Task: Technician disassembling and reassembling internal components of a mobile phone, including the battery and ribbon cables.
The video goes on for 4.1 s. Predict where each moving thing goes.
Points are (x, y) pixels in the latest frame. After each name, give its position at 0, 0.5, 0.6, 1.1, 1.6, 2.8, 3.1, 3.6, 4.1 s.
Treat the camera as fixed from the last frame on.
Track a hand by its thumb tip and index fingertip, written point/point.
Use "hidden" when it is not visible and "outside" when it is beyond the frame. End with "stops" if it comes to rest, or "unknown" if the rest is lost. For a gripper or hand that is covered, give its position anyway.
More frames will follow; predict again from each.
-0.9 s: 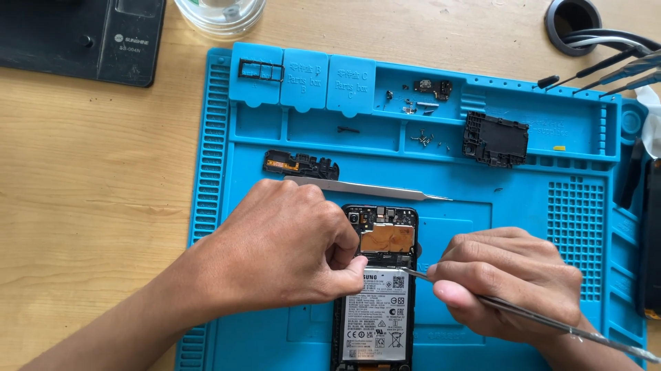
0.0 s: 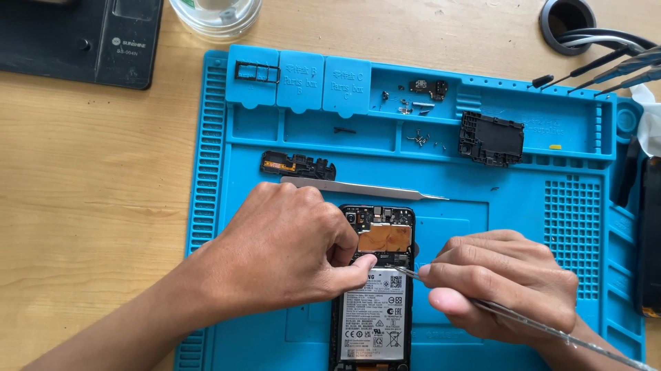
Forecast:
metal tweezers: (529, 322) (536, 302) (537, 304) (532, 287) (542, 295) (531, 289) (529, 294) (550, 265) (528, 271)
right hand: (428, 299)/(425, 276) (435, 278)/(436, 275) (436, 278)/(437, 274) (448, 267)/(444, 274) (454, 271)/(450, 269) (443, 276)/(442, 274) (440, 282)/(442, 277) (468, 257)/(454, 256) (440, 263)/(448, 265)

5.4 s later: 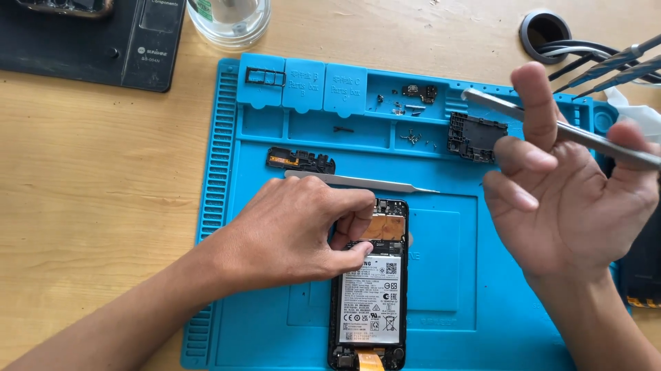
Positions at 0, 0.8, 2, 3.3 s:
metal tweezers: (584, 137) (522, 229) (517, 243) (477, 190)
left hand: (364, 243)/(344, 243) (363, 245)/(346, 242) (365, 245)/(347, 242) (363, 247)/(386, 229)
right hand: (620, 129)/(528, 76) (444, 227)/(426, 244) (420, 241)/(433, 250) (483, 160)/(457, 152)

